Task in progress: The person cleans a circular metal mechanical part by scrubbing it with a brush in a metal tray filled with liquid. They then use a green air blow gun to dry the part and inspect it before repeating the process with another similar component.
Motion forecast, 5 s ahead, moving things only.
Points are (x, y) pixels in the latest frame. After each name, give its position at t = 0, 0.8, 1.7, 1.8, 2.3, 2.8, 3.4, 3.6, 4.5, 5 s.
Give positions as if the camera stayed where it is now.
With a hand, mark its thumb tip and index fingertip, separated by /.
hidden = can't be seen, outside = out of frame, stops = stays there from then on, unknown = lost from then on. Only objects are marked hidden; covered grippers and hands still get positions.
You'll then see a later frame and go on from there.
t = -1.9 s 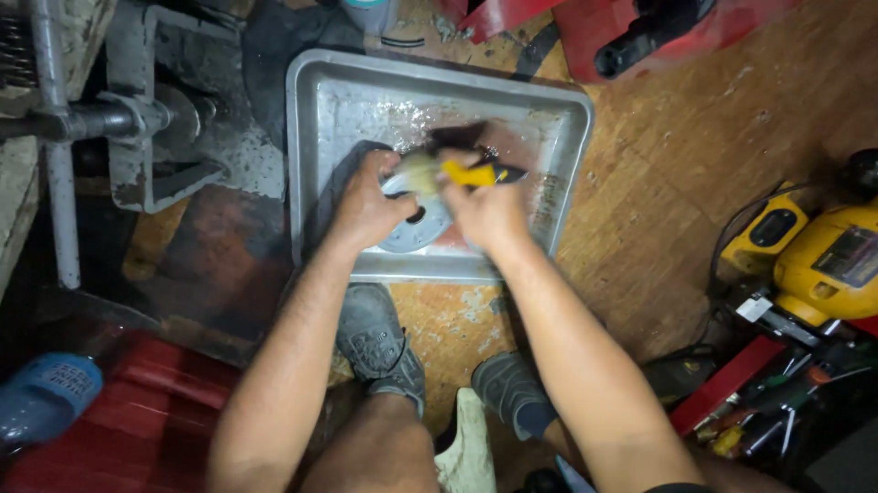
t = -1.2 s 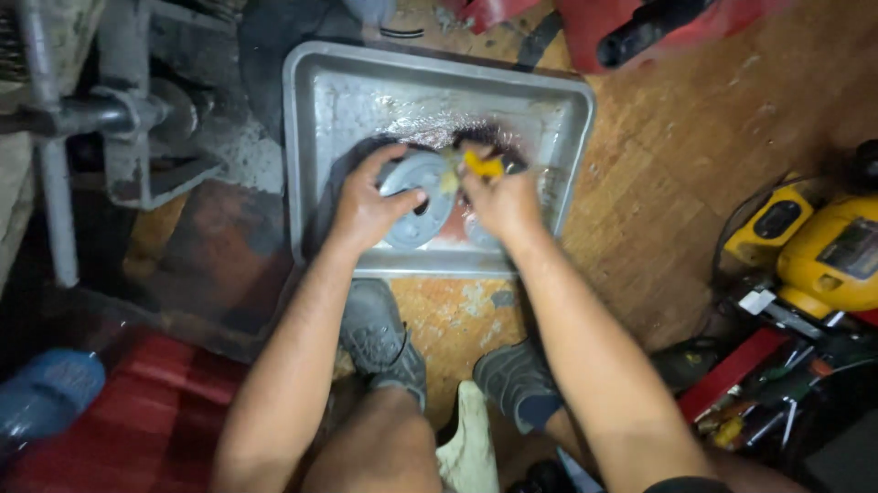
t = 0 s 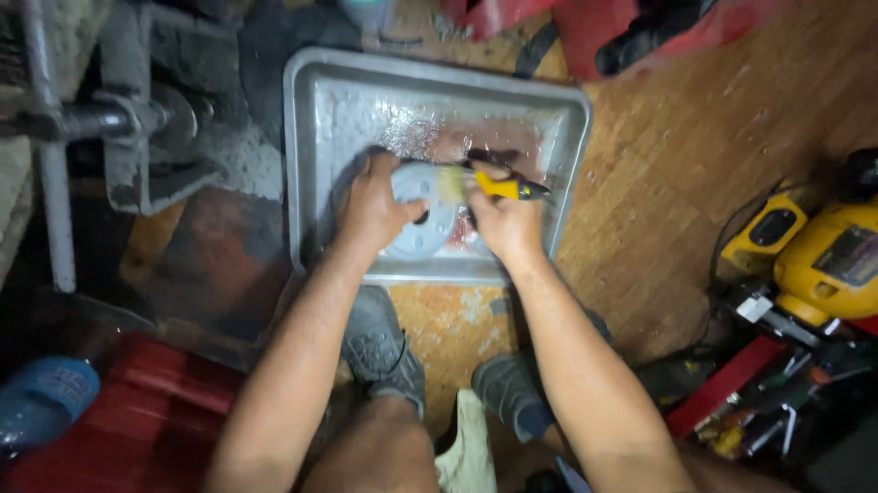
yellow and black handled brush: (494, 186) (452, 189) (496, 186) (493, 185) (480, 181) (488, 174) (487, 205) (508, 198) (514, 185) (488, 200)
left hand: (425, 205)/(400, 163) (432, 206)/(406, 169) (426, 218)/(412, 158) (430, 216)/(416, 152) (425, 196)/(394, 155) (414, 197)/(384, 162) (417, 194)/(385, 159) (418, 197)/(384, 169) (425, 218)/(410, 173) (426, 236)/(440, 207)
right hand: (461, 188)/(467, 180) (419, 183)/(430, 179) (474, 186)/(484, 192) (460, 192)/(465, 181) (442, 186)/(448, 173) (449, 178)/(458, 173) (452, 207)/(455, 195) (476, 195)/(482, 189) (486, 182)/(490, 173) (457, 205)/(453, 194)

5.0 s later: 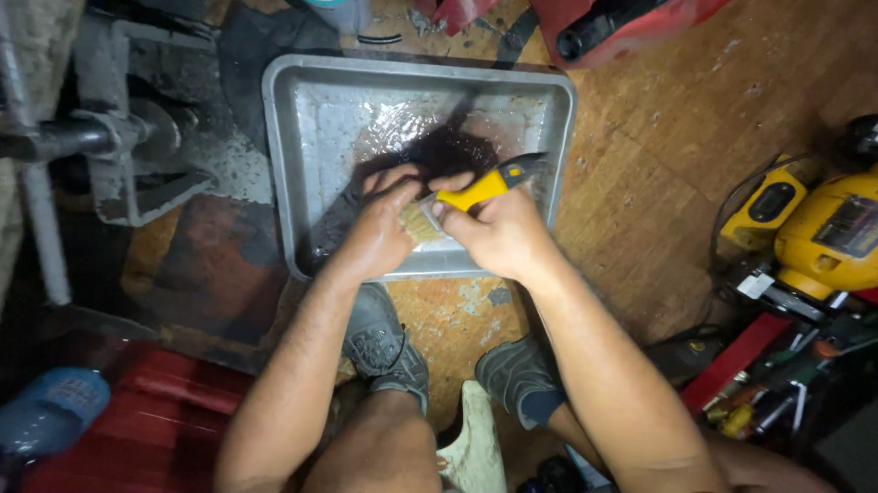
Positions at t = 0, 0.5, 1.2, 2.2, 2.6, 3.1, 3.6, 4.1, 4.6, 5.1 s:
round gray metal clutch basket: (418, 216) (393, 227) (396, 201) (408, 192) (412, 193) (411, 187) (404, 196) (402, 208) (413, 191) (413, 186)
yellow and black handled brush: (473, 193) (491, 196) (432, 214) (440, 202) (444, 202) (454, 208) (452, 190) (429, 195) (475, 185) (462, 187)
left hand: (418, 232)/(429, 202) (359, 200)/(343, 179) (367, 183)/(374, 192) (376, 172)/(384, 185) (384, 168)/(389, 181) (379, 167)/(384, 165) (371, 164)/(384, 171) (370, 171)/(387, 177) (382, 169)/(384, 171) (414, 184)/(396, 161)
right hand: (443, 200)/(439, 188) (461, 199)/(467, 186) (411, 235)/(424, 240) (425, 222)/(435, 217) (425, 222)/(439, 243) (427, 212)/(424, 206) (419, 194)/(431, 188) (427, 200)/(426, 182) (462, 189)/(467, 179) (443, 191)/(438, 177)

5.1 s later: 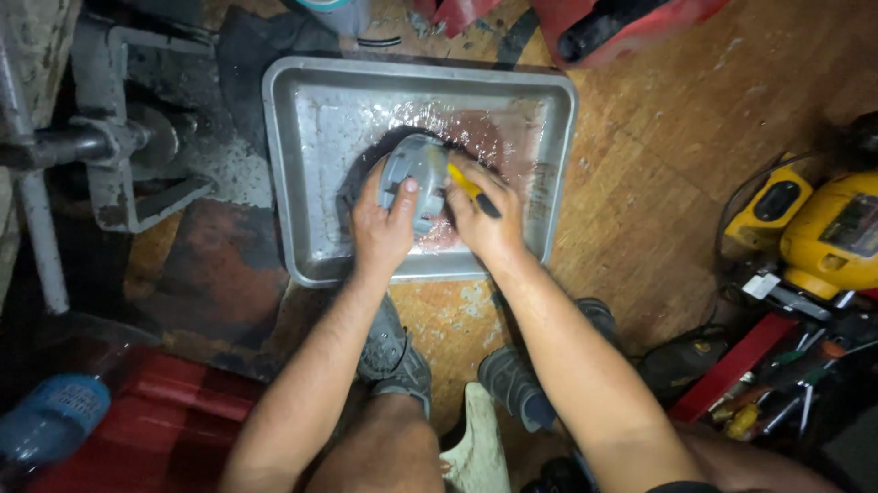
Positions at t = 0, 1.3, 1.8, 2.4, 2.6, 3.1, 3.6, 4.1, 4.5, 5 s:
yellow and black handled brush: (464, 182) (442, 185) (428, 215) (442, 201) (450, 195) (452, 190) (452, 205) (455, 202) (459, 199) (443, 205)
left hand: (415, 180)/(396, 157) (370, 164)/(388, 166) (354, 160)/(378, 176) (356, 166)/(380, 180) (354, 167)/(381, 185) (360, 175)/(383, 193) (367, 174)/(391, 190) (389, 171)/(402, 181) (399, 171)/(404, 175) (399, 172)/(404, 175)
right hand: (445, 187)/(440, 173) (411, 195)/(416, 185) (405, 218)/(404, 228) (409, 200)/(413, 182) (410, 207)/(416, 191) (442, 200)/(442, 192) (426, 217)/(426, 199) (439, 211)/(441, 191) (450, 203)/(450, 186) (440, 215)/(441, 197)

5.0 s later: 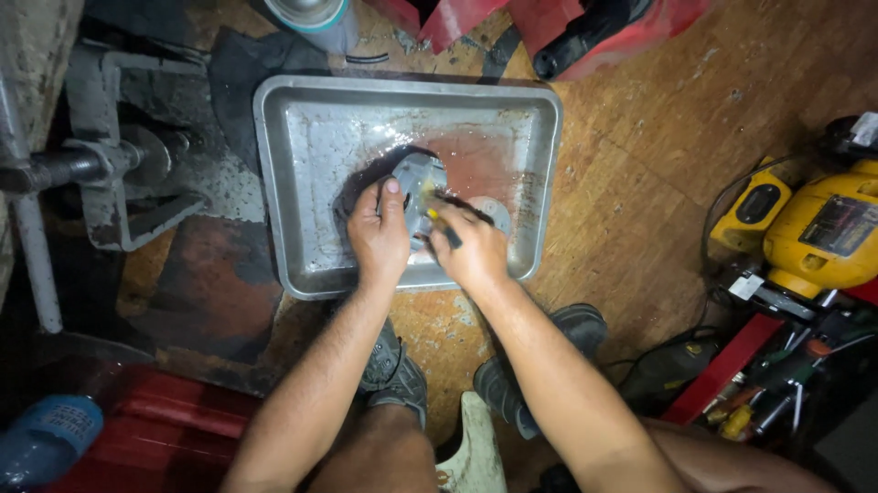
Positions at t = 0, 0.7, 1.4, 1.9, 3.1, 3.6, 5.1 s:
round gray metal clutch basket: (417, 196) (420, 204) (413, 202) (402, 200) (395, 197) (404, 199) (420, 198)
left hand: (392, 184)/(397, 186) (388, 193)/(397, 193) (373, 196)/(388, 203) (359, 183)/(381, 197) (358, 182)/(361, 183) (367, 167)/(377, 175) (426, 233)/(388, 172)
right hand: (434, 225)/(435, 207) (418, 238)/(416, 221) (428, 239)/(435, 228) (426, 228)/(434, 221) (409, 206)/(415, 196) (405, 209)/(407, 186) (413, 223)/(417, 214)

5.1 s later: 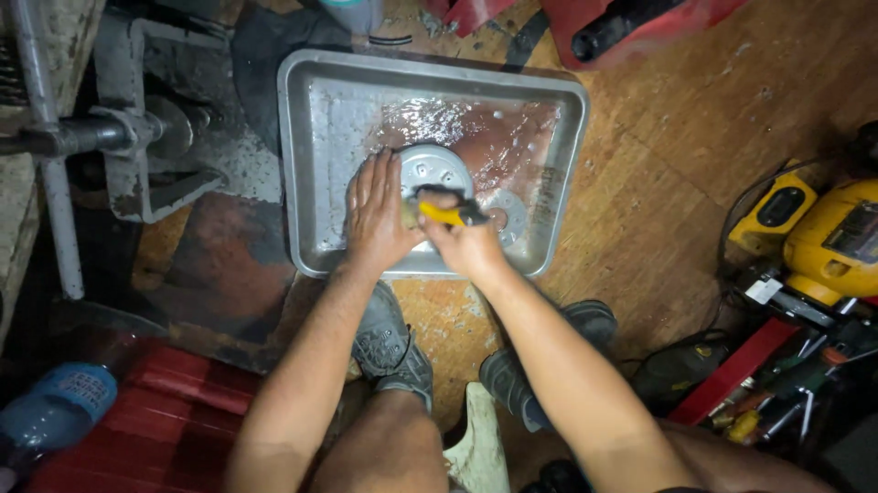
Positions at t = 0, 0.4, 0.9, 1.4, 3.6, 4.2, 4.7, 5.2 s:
round gray metal clutch basket: (429, 188) (430, 184) (428, 185) (433, 216) hidden hidden hidden hidden
yellow and black handled brush: (443, 214) (435, 203) (490, 201) (514, 220) hidden hidden hidden hidden
left hand: (434, 224)/(398, 160) (426, 211)/(400, 157) (427, 232)/(412, 158) (439, 220)/(414, 187) unknown
right hand: (421, 213)/(426, 204) (411, 199)/(413, 189) (467, 198)/(472, 188) (493, 223)/(495, 218) unknown

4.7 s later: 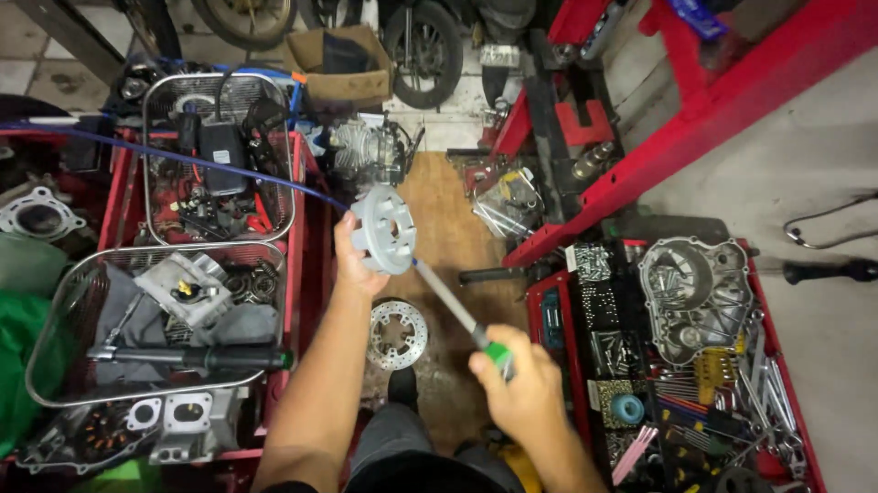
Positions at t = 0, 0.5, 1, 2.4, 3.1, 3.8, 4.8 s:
round gray metal clutch basket: (386, 230) (383, 213) (381, 212) (366, 197) (356, 206) (338, 222) (343, 256)
green air blow gun with blue hose: (490, 351) (477, 304) (489, 258) (418, 288) (440, 313) (438, 319) (437, 322)
left hand: (352, 216)/(382, 203) (339, 194)/(372, 187) (350, 184)/(375, 170) (350, 160)/(329, 174) (317, 185)/(352, 181) (287, 207)/(331, 183) (320, 230)/(350, 216)
right hand: (478, 360)/(493, 332) (466, 318)/(479, 300) (473, 275)/(481, 256) (407, 298)/(419, 277) (425, 322)/(442, 303) (427, 324)/(439, 307) (431, 331)/(439, 307)

